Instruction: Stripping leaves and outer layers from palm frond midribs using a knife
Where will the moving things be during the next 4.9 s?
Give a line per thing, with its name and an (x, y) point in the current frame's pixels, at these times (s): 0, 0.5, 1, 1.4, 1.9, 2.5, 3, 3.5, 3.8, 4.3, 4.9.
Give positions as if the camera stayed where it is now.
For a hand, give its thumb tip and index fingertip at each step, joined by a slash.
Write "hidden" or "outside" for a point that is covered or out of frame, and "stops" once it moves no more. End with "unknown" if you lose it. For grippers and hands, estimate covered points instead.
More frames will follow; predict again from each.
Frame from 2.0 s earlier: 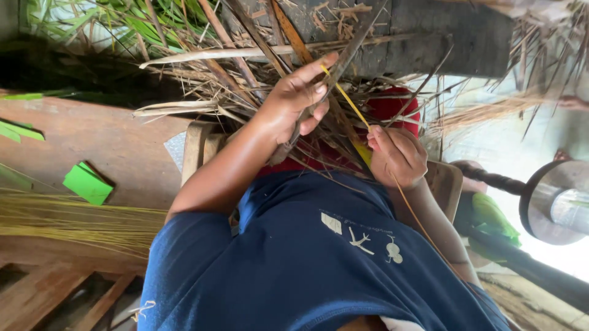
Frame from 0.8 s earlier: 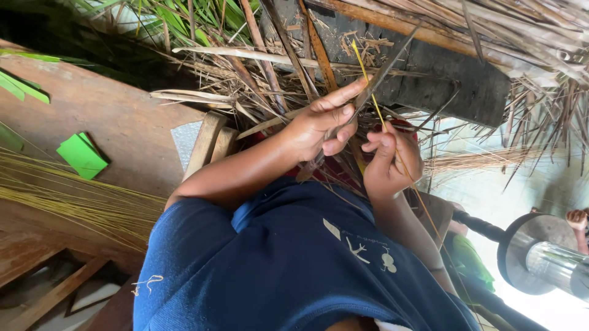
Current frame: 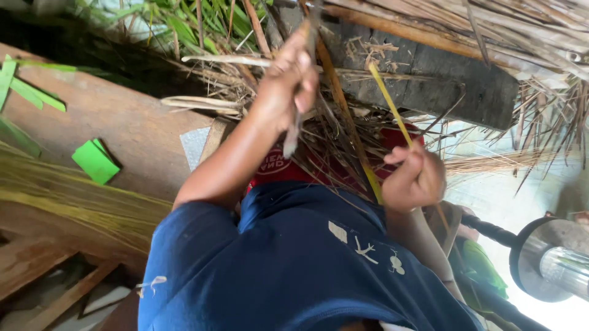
long pointed knife: (306, 64) (381, 124) (355, 117) (386, 139) (338, 102) (368, 122) (330, 89) (357, 106) (348, 98) stops
thin yellow palm midrib: (419, 165) (421, 169) (429, 165) (425, 172) (436, 169) (433, 176) (443, 176) (437, 178) (433, 180) (445, 181) (452, 180)
left hand: (306, 52)/(310, 22) (365, 131)/(389, 103) (349, 114)/(370, 83) (370, 148)/(392, 119) (336, 102)/(353, 69) (357, 129)/(376, 99) (328, 88)/(339, 52) (348, 121)/(360, 89) (342, 106)/(349, 74) (343, 110)/(356, 74) (344, 109)/(363, 75)
right hand: (417, 155)/(399, 149) (401, 134)/(403, 121) (408, 130)/(409, 117) (396, 134)/(399, 134) (416, 139)/(407, 140) (407, 139)/(400, 137) (431, 149)/(414, 152) (419, 147)/(403, 152) (416, 149)/(400, 153) (428, 151)/(411, 158) (432, 149)/(419, 150)

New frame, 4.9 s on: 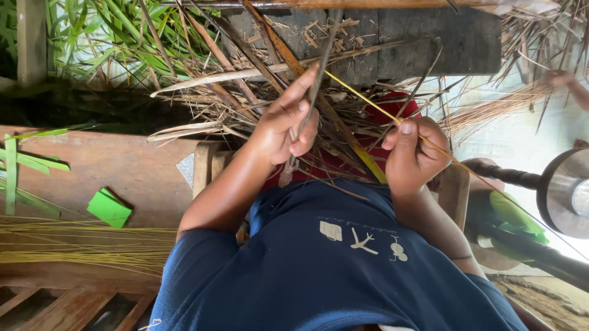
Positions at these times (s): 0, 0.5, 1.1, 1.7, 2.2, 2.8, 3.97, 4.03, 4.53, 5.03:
long pointed knife: (314, 92) (355, 110) (323, 90) (358, 117) (312, 96) (306, 100) (280, 106) (279, 106) (262, 100) (250, 100)
thin yellow palm midrib: (437, 149) (435, 150) (445, 155) (433, 97) (450, 69) (504, 109) hidden hidden hidden hidden
left hand: (307, 106)/(319, 65) (335, 130)/(350, 92) (316, 108)/(316, 65) (345, 129)/(352, 96) (311, 92)/(309, 69) (311, 88)/(306, 71) (280, 103)/(270, 88) (280, 103)/(271, 89) (260, 99)/(251, 80) (252, 102)/(241, 81)
right hand: (409, 122)/(398, 126) (401, 123)/(387, 129) (410, 126)/(401, 135) (385, 104)/(379, 105) (418, 108)/(415, 98) (512, 106)/(507, 103) (475, 128)/(477, 122) (475, 128)/(478, 123) (557, 63)/(545, 72) (496, 16)/(501, 25)

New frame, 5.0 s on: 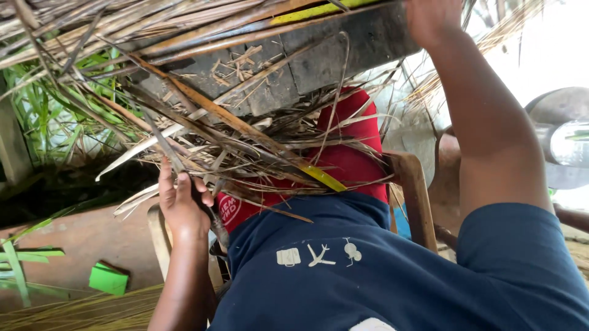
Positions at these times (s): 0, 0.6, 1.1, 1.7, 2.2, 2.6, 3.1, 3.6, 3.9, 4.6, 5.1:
long pointed knife: (180, 173) (269, 172) (304, 170) (220, 164) (90, 167) (308, 139) (335, 104) (207, 107) (156, 178) (338, 191) (345, 208)
brown palm leaflet midrib: (294, 20) (251, 69) (235, 69) (255, 109) (472, 64) (369, 97) (360, 113) (500, 180) (390, 129) (344, 132) (329, 147)
yellow-green leaf strip: (318, 11) (322, 80) (302, 86) (325, 129) (474, 56) (334, 138) (330, 151) (269, 117) (207, 159) (212, 212) (212, 212)
left hand: (182, 175)/(167, 159) (261, 185)/(262, 158) (301, 178)/(307, 150) (213, 126)/(210, 112) (64, 150)/(65, 151) (322, 157)/(301, 108) (360, 131)/(338, 119) (229, 128)/(204, 111) (198, 185)/(153, 148) (324, 204)/(339, 163) (331, 215)/(350, 185)
right hand: (410, 4)/(419, 11) (393, 89)/(393, 75) (378, 115)/(378, 133) (409, 163)/(412, 159) (580, 136)/(586, 130) (388, 154)/(382, 154) (391, 164)/(385, 158) (504, 184)/(474, 180) (397, 147)/(385, 146) (353, 167)/(348, 178) (362, 192)/(357, 198)

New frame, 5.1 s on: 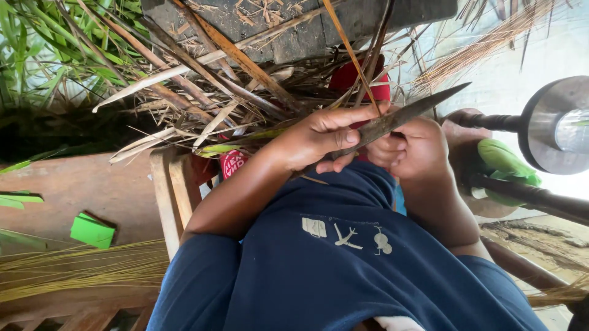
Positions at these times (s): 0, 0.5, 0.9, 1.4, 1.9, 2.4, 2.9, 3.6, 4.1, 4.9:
long pointed knife: (377, 128) (355, 96) (315, 60) (282, 40) (223, 24) (239, 4) (401, 101) (392, 106) (379, 95) (318, 58)
brown palm leaflet midrib: (361, 74) (351, 57) (340, 57) (355, 62) (342, 80) (364, 65) (412, 32) (390, 47) (365, 36) (350, 60)
left hand: (362, 134)/(386, 104) (339, 103)/(353, 76) (310, 61)/(315, 33) (279, 23)/outside outside (233, 22)/outside (384, 107)/(409, 70) (377, 114)/(399, 85) (369, 102)/(385, 70) (314, 66)/(319, 27)
right hand: (387, 124)/(382, 130) (378, 129)/(373, 144) (398, 163)/(395, 179) (456, 191)/(453, 205) (490, 207)/(488, 214) (501, 162)/(486, 178) (419, 96)/(415, 92) (403, 97)/(396, 105) (394, 103)/(395, 96) (412, 144)/(413, 135)

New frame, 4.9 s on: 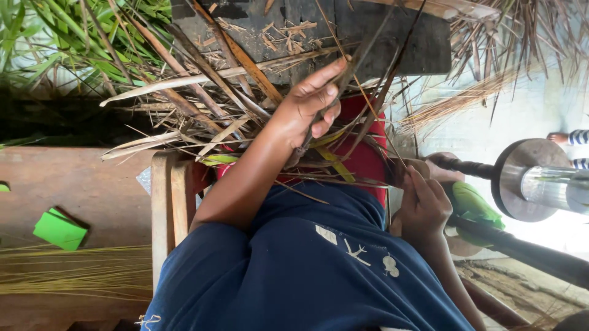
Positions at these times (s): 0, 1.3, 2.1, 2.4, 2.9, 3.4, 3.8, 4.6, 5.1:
long pointed knife: (339, 87) (245, 61) (329, 119) (378, 134) (366, 128) (407, 148) (391, 102) (344, 53) (265, 25)
brown palm leaflet midrib: (364, 94) (339, 102) (430, 93) (417, 71) (438, 85) (422, 87) (402, 78) (380, 74) (354, 80)
left hand: (336, 95)/(343, 61) (237, 33)/(239, 9) (330, 113)/(340, 90) (376, 131)/(392, 101) (363, 127)/(379, 106) (396, 153)/(422, 132) (388, 106)/(406, 79) (349, 55)/(363, 18) (270, 18)/outside
right hand: (410, 176)/(412, 168) (463, 220)/(458, 224) (414, 149)/(416, 136) (413, 148)/(412, 133) (418, 154)/(411, 150) (406, 163)/(396, 163) (411, 175)/(404, 172) (453, 203)/(449, 199) (467, 204)/(459, 206)

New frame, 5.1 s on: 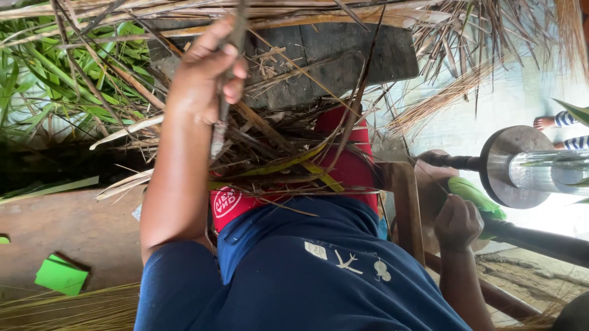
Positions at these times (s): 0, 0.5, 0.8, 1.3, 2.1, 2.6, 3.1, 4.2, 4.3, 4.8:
long pointed knife: (232, 60) (156, 59) (301, 130) (330, 104) (277, 84) (234, 88) (196, 108) (258, 115) (264, 120) (255, 108)
brown palm leaflet midrib: (331, 95) (493, 169) (383, 119) (357, 100) (348, 95) (346, 97) hidden (323, 124) (322, 123) (292, 112)
left hand: (235, 53)/(237, 20) (152, 38)/(140, 8) (306, 117)/(314, 76) (323, 112)/(334, 75) (272, 96)/(277, 56) (233, 89)/(230, 51) (193, 90)/(184, 61) (250, 126)/(257, 89) (257, 129)/(263, 93) (248, 123)/(254, 88)
right hand: (456, 200)/(450, 202) (498, 198)/(485, 196) (425, 168)/(424, 163) (404, 166)/(407, 162) (445, 174)/(437, 173) (477, 176)/(473, 176) (445, 149)/(444, 146) (291, 101)/(281, 113) (294, 101)/(285, 116) (273, 131)/(268, 134)

